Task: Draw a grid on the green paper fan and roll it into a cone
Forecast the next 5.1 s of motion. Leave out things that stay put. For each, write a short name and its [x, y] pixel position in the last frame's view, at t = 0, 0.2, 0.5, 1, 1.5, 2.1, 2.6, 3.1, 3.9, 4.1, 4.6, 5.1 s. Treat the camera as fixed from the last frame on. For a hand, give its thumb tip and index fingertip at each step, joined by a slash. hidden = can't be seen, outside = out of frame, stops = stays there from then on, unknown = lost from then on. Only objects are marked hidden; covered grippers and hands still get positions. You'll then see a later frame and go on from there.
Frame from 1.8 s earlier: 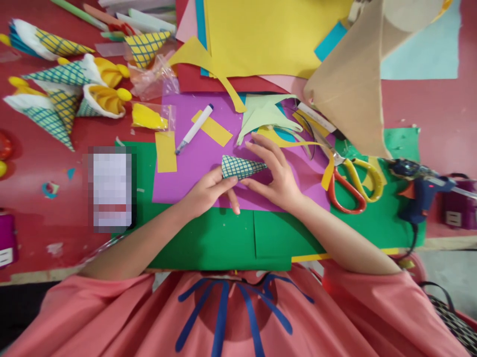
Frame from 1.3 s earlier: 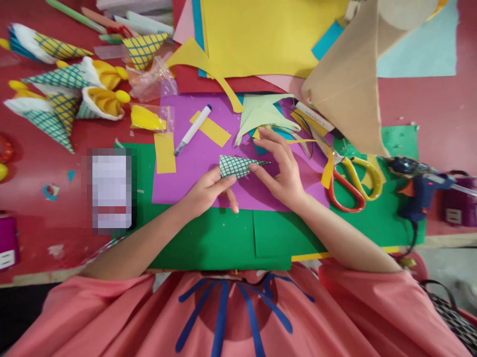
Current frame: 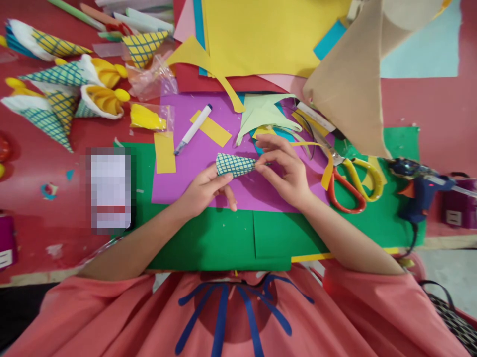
green grid-patterned paper cone: [235, 165] [234, 161] [224, 154] [224, 157] [231, 169] [235, 165] [260, 159] [245, 205] [248, 195] [248, 194] [249, 175] [252, 175]
left hand: [235, 176]/[241, 168] [231, 173]/[239, 169] [222, 166]/[225, 162] [222, 169]/[233, 164] [235, 184]/[237, 175] [230, 178]/[241, 173] [219, 175]/[233, 173] [236, 177]/[233, 179] [237, 179]/[234, 187] [238, 180]/[233, 186] [221, 163]/[222, 168] [229, 177]/[229, 167]
right hand: [260, 167]/[257, 166] [287, 145]/[274, 145] [281, 145]/[274, 153] [265, 159]/[260, 139] [259, 163]/[256, 179] [258, 172]/[257, 156] [281, 145]/[273, 142] [237, 196]/[235, 174] [239, 191]/[237, 171] [238, 192]/[237, 172] [247, 180]/[247, 165] [260, 164]/[251, 160]

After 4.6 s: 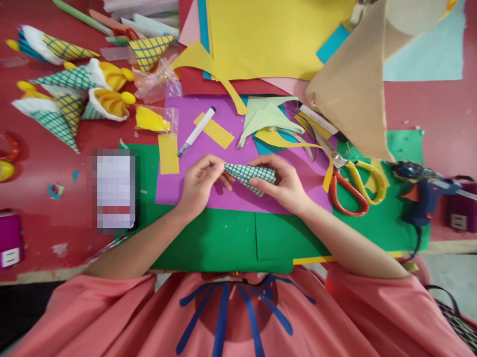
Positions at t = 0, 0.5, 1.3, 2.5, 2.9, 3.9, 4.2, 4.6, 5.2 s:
green grid-patterned paper cone: [252, 177] [255, 177] [255, 180] [254, 183] [256, 185] [258, 194] [257, 185] stops
left hand: [224, 165]/[225, 170] [232, 179]/[232, 169] [233, 181]/[237, 173] [235, 184]/[242, 176] [230, 180]/[234, 176] [234, 188]/[238, 178] [236, 187]/[242, 179] stops
right hand: [249, 182]/[250, 166] [263, 166]/[254, 162] [249, 188]/[247, 172] [251, 185]/[245, 179] stops

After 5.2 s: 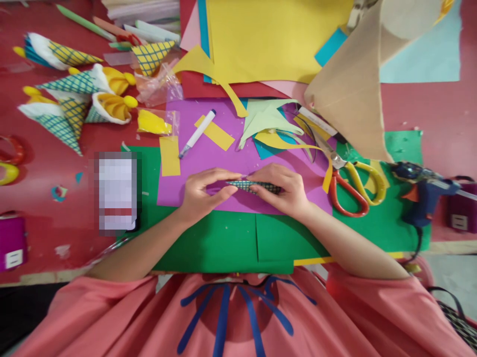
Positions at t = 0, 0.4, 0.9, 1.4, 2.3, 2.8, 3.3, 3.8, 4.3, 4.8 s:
green grid-patterned paper cone: [256, 186] [256, 185] [256, 188] [256, 185] [256, 190] [252, 175] [252, 180] [253, 165] stops
left hand: [236, 186]/[241, 177] [234, 183]/[238, 179] [236, 186]/[240, 180] [231, 181]/[237, 173] [231, 184]/[233, 170] [227, 177]/[230, 170] [236, 189]/[241, 177] [230, 181]/[238, 168] [227, 174]/[230, 160] [227, 175]/[231, 161]
right hand: [252, 189]/[247, 183] [249, 189]/[246, 180] [250, 187]/[248, 181] [254, 181]/[251, 177] [254, 178]/[249, 179] [254, 191]/[250, 158] [250, 188]/[246, 175] [266, 169]/[264, 168] stops

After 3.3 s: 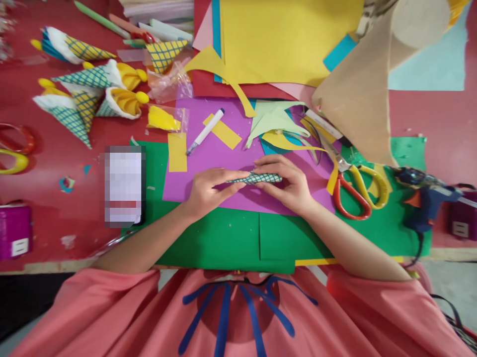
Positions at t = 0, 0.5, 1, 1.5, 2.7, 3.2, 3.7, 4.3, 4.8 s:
green grid-patterned paper cone: [259, 178] [261, 164] [257, 164] [258, 161] [260, 160] [263, 161] [264, 163] [264, 162] [262, 158]
left hand: [242, 186]/[248, 175] [237, 178]/[247, 166] [234, 172]/[239, 158] [234, 173]/[240, 159] [236, 174]/[235, 158] [229, 169]/[229, 163] [233, 174]/[232, 166] [230, 170]/[229, 165] [227, 168]/[227, 162]
right hand: [257, 186]/[254, 173] [273, 168]/[271, 167] [274, 166]/[271, 170] [275, 167]/[272, 166] [272, 166]/[270, 170] [277, 161]/[276, 170] [278, 160]/[277, 170] [282, 158]/[283, 164] [286, 152]/[281, 159]

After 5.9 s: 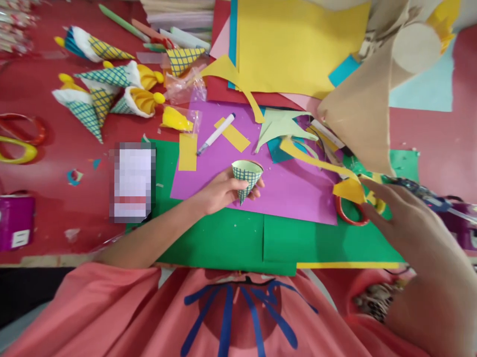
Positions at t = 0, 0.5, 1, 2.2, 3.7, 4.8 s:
scissors with red and yellow handles: [353, 190] [352, 189] [384, 201] [298, 205] [309, 208] [310, 205]
long curved yellow paper scrap: [322, 165] [321, 172] [293, 183] stops
left hand: [250, 184]/[259, 172] [255, 176]/[255, 176] [254, 180]/[256, 182] [258, 192]/[260, 197] [262, 193]/[256, 190] [253, 191]/[246, 167]
right hand: [361, 201]/[359, 177] [347, 191]/[348, 172] [353, 223]/[363, 196] [289, 224]/[292, 195] [299, 225]/[301, 198] [296, 224]/[301, 195]

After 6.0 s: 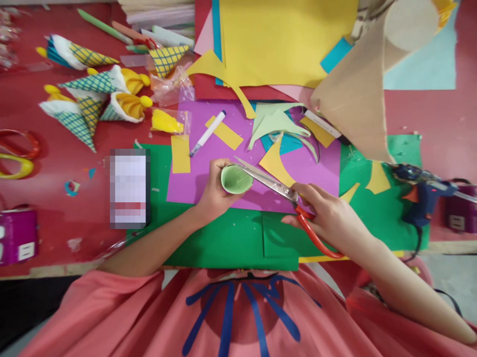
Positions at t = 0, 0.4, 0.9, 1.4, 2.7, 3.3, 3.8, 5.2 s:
green grid-patterned paper cone: [236, 179] [237, 180] [238, 172] [239, 177] [235, 184] [236, 185] [239, 191] [239, 191]
scissors with red and yellow handles: [296, 198] [298, 199] [307, 197] [301, 198] [310, 204] stops
left hand: [253, 194]/[230, 168] [251, 191]/[232, 168] [246, 184]/[236, 166] [249, 189]/[239, 165] [245, 196]/[243, 176] [245, 200]/[245, 181] [246, 207]/[246, 188] [242, 206]/[244, 188]
right hand: [284, 215]/[289, 192] [287, 213]/[291, 191] [293, 215]/[299, 187] [288, 219]/[294, 190] [300, 226]/[300, 195] [301, 228]/[300, 193] stops

